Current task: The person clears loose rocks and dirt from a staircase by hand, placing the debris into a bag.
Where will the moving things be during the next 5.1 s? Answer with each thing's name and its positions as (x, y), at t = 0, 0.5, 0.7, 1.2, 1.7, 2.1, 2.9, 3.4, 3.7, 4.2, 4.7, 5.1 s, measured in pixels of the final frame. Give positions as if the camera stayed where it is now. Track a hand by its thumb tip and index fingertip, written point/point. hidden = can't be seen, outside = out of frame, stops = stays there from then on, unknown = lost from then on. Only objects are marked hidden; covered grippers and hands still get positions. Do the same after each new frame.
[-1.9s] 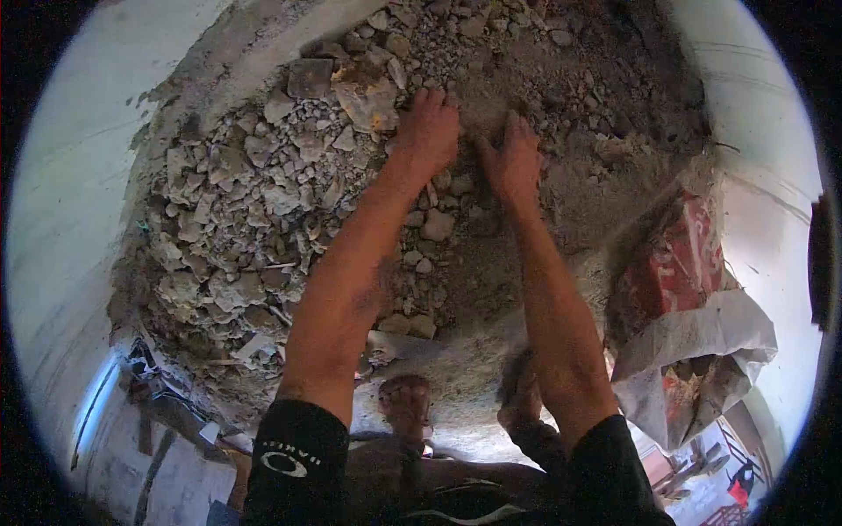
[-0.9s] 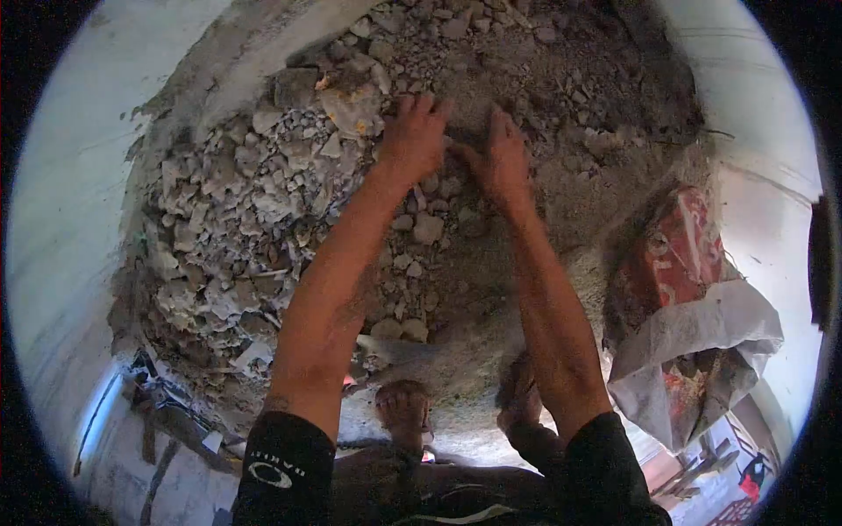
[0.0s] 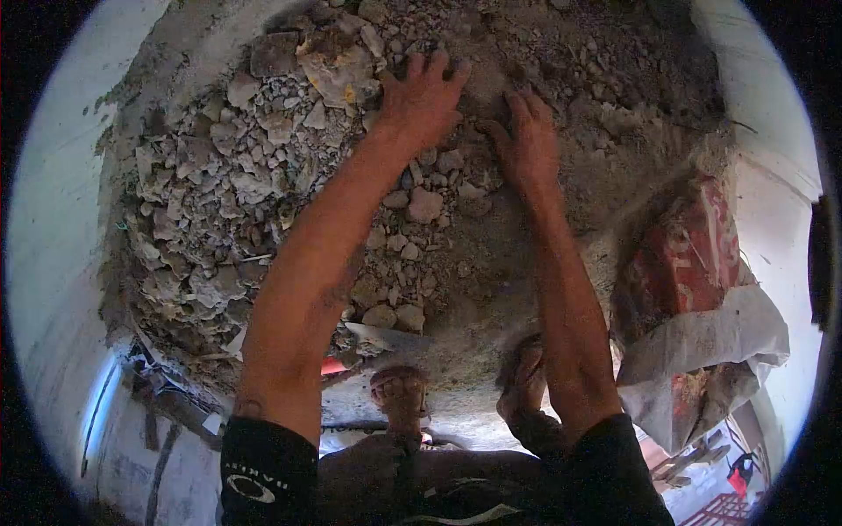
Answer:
trowel with orange handle: (364, 345) (364, 345) (364, 345) (364, 345) (364, 345) (364, 345) (364, 345) (364, 345) (357, 341) (230, 333) (143, 364) (141, 319)
large dirt-covered rock: (484, 82) (484, 83) (483, 82) (461, 74) (500, 52) (510, 56) (721, 409) (708, 421) hidden hidden hidden hidden
left hand: (454, 111)/(465, 65) (456, 108)/(454, 66) (459, 108)/(451, 64) (413, 162)/(409, 110) (286, 337)/(260, 314) (303, 363)/(277, 339) (358, 374)/(348, 346) (345, 368)/(325, 341) (336, 374)/(318, 360) (266, 384)/(245, 371) (167, 366)/(148, 359) (175, 332)/(162, 320)
right hand: (491, 125)/(513, 94) (495, 122)/(513, 89) (497, 118)/(516, 86) (463, 116)/(501, 67) (507, 64)/(524, 13) (513, 79)/(529, 28) (711, 433)/(750, 393) (672, 444)/(706, 422) (685, 438)/(708, 423) (471, 432)/(464, 397) (300, 180)/(324, 82) (143, 270)/(139, 205)

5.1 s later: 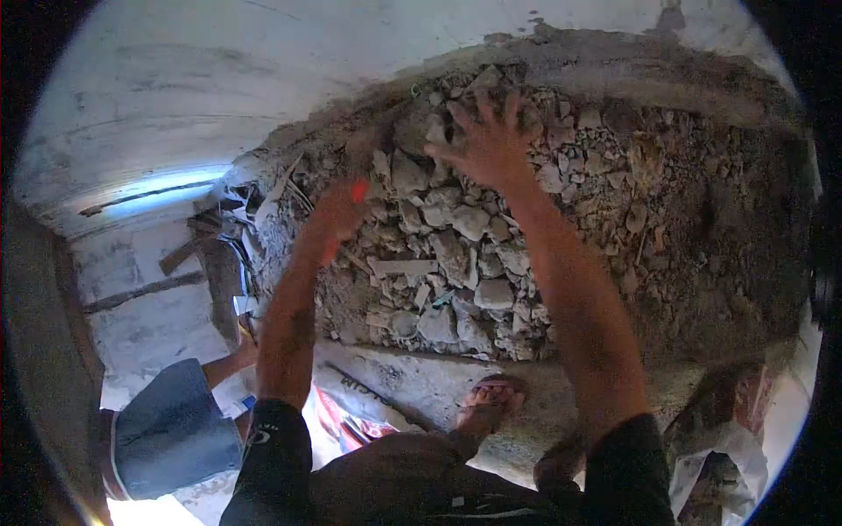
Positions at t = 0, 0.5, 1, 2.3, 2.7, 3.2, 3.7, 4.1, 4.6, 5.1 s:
white and red woven sack: (721, 454) (721, 454) (721, 454) (721, 454) (721, 454) (721, 454) (712, 467) (709, 473) (713, 476) (714, 506)
trowel with orange handle: (362, 168) (399, 242) (402, 370) stops
small rectangular concrete piece: (493, 293) (493, 293) (493, 293) (530, 297) hidden (716, 512) (714, 497) (711, 485) stops
rough gray concrete chunk: (418, 129) (440, 239) (440, 262) (475, 270) (475, 259) (473, 264) (472, 268) (474, 291) (489, 280) (481, 273)
small pale stone block: hidden hidden hidden hidden hidden hidden (490, 244) (490, 265) (497, 257) hidden
left hand: (367, 208)/(354, 189) (397, 297)/(381, 268) (453, 279)/(419, 214) (470, 297)/(503, 229) (467, 274)/(488, 214) (470, 292)/(489, 225) (479, 298)/(495, 228) (473, 318)/(482, 265) (477, 306)/(506, 252) (478, 304)/(482, 251)
right hand: (439, 142)/(469, 101) (455, 270)/(478, 228) (483, 324)/(511, 256) (527, 344)/(554, 299) unknown

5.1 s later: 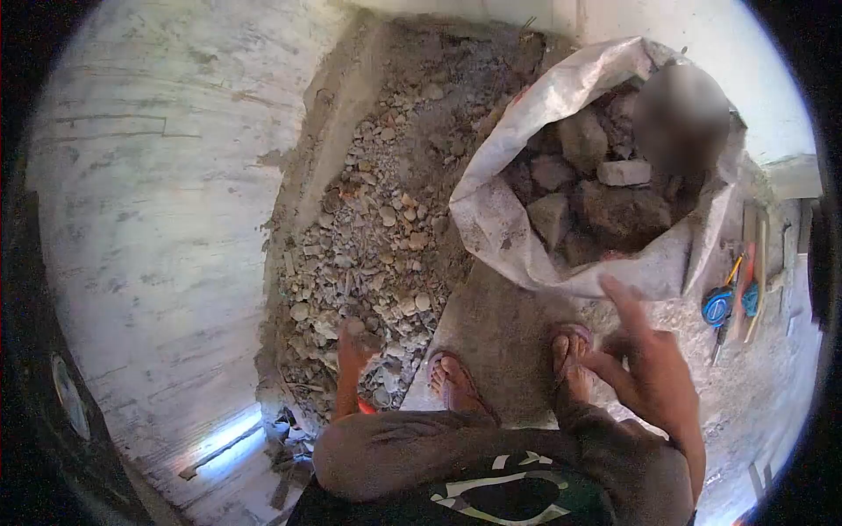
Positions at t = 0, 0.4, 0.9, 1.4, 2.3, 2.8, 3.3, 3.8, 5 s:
white and red woven sack: (599, 171) (599, 171) (599, 182) (637, 183) (601, 183) (608, 177) (622, 173) (603, 170) (605, 236)
rough gray concrete chunk: (360, 330) (357, 338) (344, 350) (535, 199) (586, 227) stops
rounded pale rock: (328, 323) (328, 323) (328, 323) hidden hidden (414, 249) (711, 179) stops
left hand: (376, 344)/(355, 321) (375, 342)/(358, 327) (350, 347)/(320, 336) (559, 274)/(511, 166) (336, 324)/(319, 324) (418, 275)/(413, 230) (580, 189)/(584, 129) (513, 202)/(510, 190) (493, 209)/(489, 198)
right hand: (602, 360)/(613, 287) (583, 323)/(591, 250) (586, 329)/(591, 313) (557, 322)/(552, 303) (560, 312)/(564, 283) (553, 319)/(564, 310) (674, 264)/(703, 244) (690, 253)/(695, 231) (748, 314)/(745, 269)

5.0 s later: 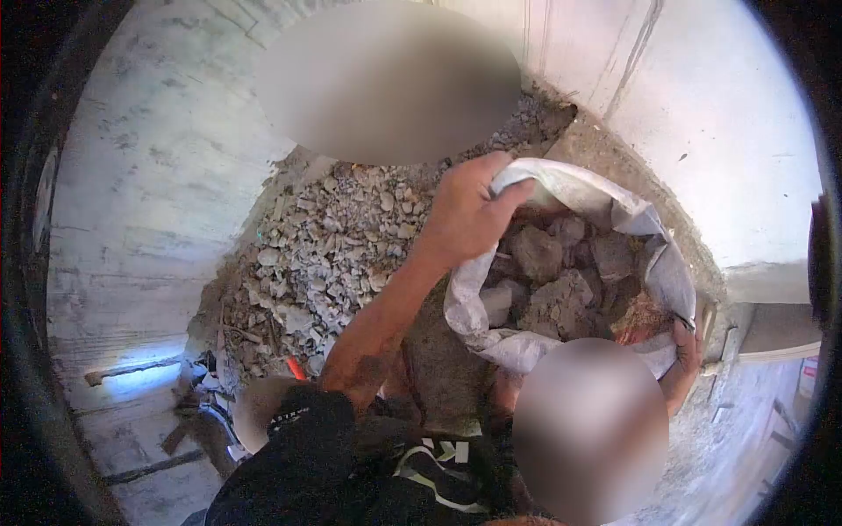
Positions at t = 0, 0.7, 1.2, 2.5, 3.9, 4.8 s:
white and red woven sack: (572, 270) (614, 250) hidden (586, 220) stops
trowel with orange handle: (292, 363) (292, 363) (292, 363) (372, 273) (270, 340) (275, 387)
left hand: (525, 185)/(521, 181) (567, 148)/(559, 147) unknown
right hand: (682, 332)/(682, 305) (729, 270)/(723, 262) unknown

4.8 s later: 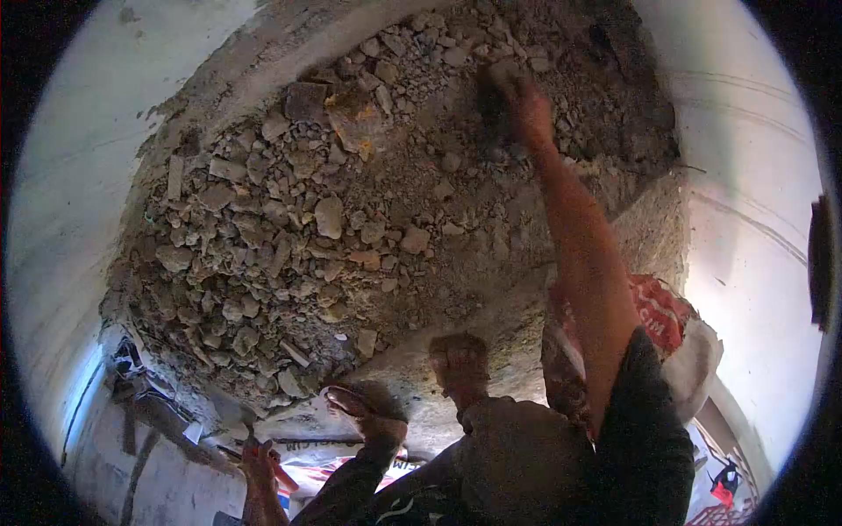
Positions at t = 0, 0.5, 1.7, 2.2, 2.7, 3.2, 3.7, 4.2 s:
trowel with orange handle: (246, 431) (243, 426) (252, 428) (355, 247) (483, 115) (423, 119) (219, 330) (334, 282)
left hand: (269, 445)/(259, 438) (259, 438)/(247, 426) (271, 449)/(267, 444) (340, 296)/(323, 275) (490, 110)/(483, 132) (435, 118)/(430, 132) (247, 331)/(255, 332) (342, 308)/(339, 301)
right hand: (502, 93)/(517, 74) (446, 130)/(470, 97) (368, 205)/(384, 153) (403, 220)/(422, 179) (454, 188)/(476, 157) (410, 202)/(448, 139) (276, 405)/(256, 348) (423, 287)/(416, 268)

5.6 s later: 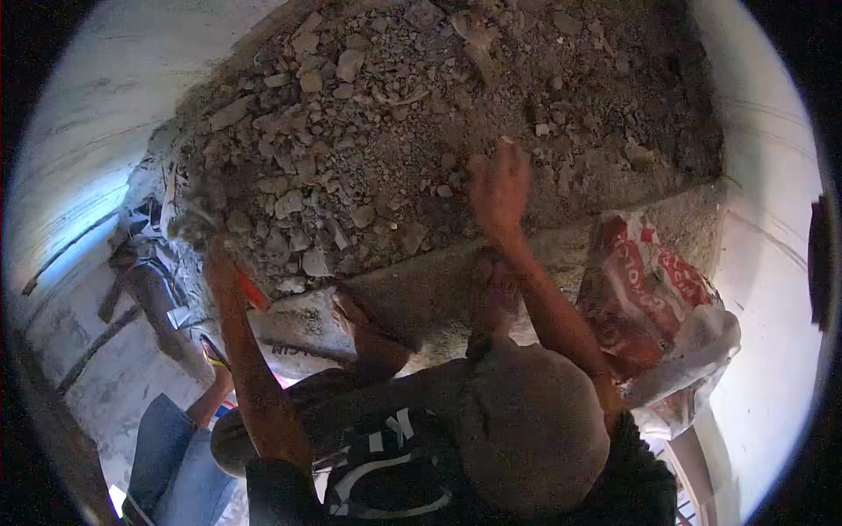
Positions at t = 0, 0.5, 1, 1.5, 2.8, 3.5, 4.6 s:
trowel with orange handle: (210, 243) (529, 154) (254, 251) (472, 151) (452, 120) (363, 130) (498, 121)
left hand: (234, 243)/(240, 244) (513, 172)/(498, 185) (266, 271)/(265, 260) (461, 165)/(449, 169) (447, 137)/(437, 141) (375, 142)/(368, 158) (498, 144)/(485, 153)
right hand: (451, 178)/(459, 155) (555, 203)/(554, 195) (495, 178)/(500, 166) (482, 190)/(486, 179) (467, 136)/(468, 129) (485, 189)/(489, 180) (481, 243)/(494, 223)

